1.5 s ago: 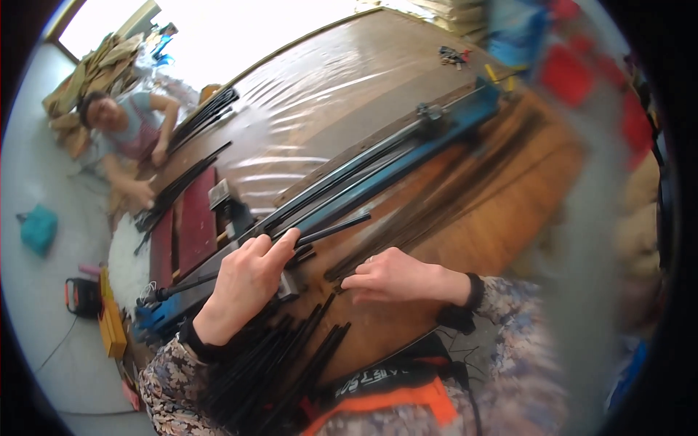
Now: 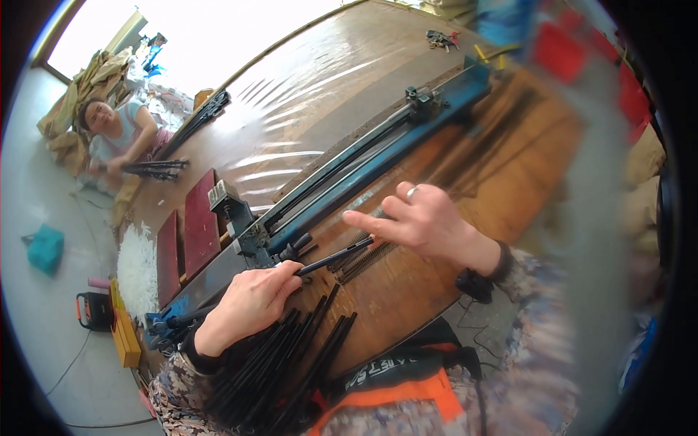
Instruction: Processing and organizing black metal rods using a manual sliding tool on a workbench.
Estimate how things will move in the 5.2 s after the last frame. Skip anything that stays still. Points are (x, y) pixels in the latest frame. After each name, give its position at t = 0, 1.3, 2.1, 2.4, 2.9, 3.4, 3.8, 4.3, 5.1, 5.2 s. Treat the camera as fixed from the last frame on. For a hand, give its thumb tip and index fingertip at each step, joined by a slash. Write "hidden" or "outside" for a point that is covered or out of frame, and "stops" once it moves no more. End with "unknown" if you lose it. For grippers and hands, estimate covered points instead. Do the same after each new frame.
black metal rod: (267, 280) (228, 265) (197, 342) (153, 333) (189, 338) (232, 257) (227, 270) (232, 273) (196, 262) (148, 242)
long thin coil spring: (409, 221) (375, 208) (195, 282) (150, 205) (174, 213) hidden hidden hidden hidden hidden
left hand: (299, 286)/(300, 271) (240, 258)/(250, 236) (160, 358)/(151, 351) (116, 360)/(110, 351) (151, 340)/(144, 328) (242, 250)/(235, 251) (253, 246)/(246, 257) (247, 250)/(242, 258) (213, 283)/(205, 284) (240, 329)/(229, 331)
right hand: (373, 235)/(349, 211) (344, 215)/(328, 202) (201, 256)/(184, 246) (264, 216)/(261, 210) (247, 243)/(255, 233) (442, 109)/(442, 107) (448, 117)/(444, 111) (395, 231)/(381, 211) (399, 276)/(386, 260) (396, 275)/(387, 263)

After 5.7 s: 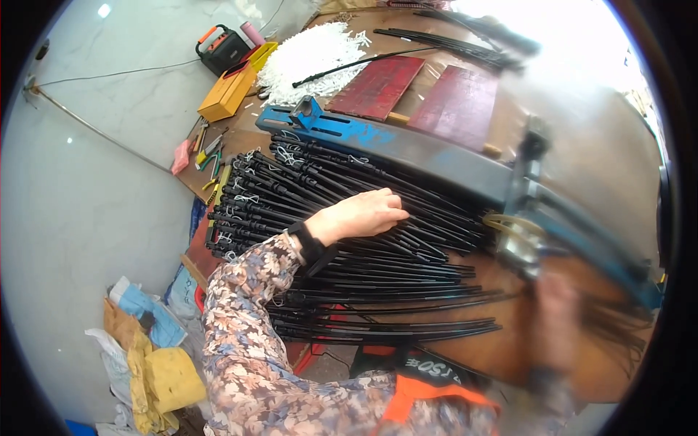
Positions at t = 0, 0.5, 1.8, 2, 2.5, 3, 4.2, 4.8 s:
black metal rod: (354, 207) (369, 206) (530, 200) (539, 197) (520, 176) (464, 155) (407, 129) (419, 132)
long thin coil spring: hidden hidden (577, 288) (593, 282) (581, 268) (561, 216) hidden hidden
left hand: (392, 223)/(407, 217) (397, 219)/(413, 212) (534, 222)/(558, 225) (542, 225)/(563, 227) (523, 198)/(547, 200) (475, 165)/(503, 164) (479, 166)/(480, 157) (505, 174)/(498, 169)
right hand: (543, 282)/(544, 286) (536, 287)/(538, 288) (587, 283)/(597, 273) (598, 283)/(610, 274) (565, 281)/(593, 261) (571, 253)/(586, 237) (616, 249)/(617, 246) (613, 256)/(614, 250)

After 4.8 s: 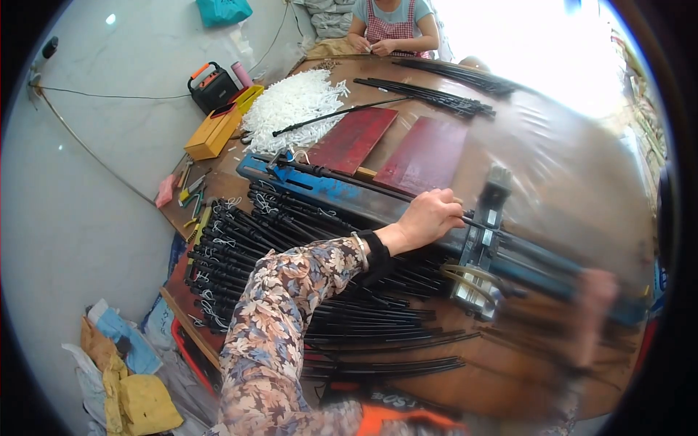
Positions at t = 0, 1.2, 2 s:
black metal rod: (376, 187) (373, 166) hidden
left hand: (463, 222)/(456, 217) (405, 187)/(399, 182) (408, 319)/(402, 306)
right hand: (587, 280)/(589, 274) (467, 365)/(468, 354) (456, 334)/(455, 335)

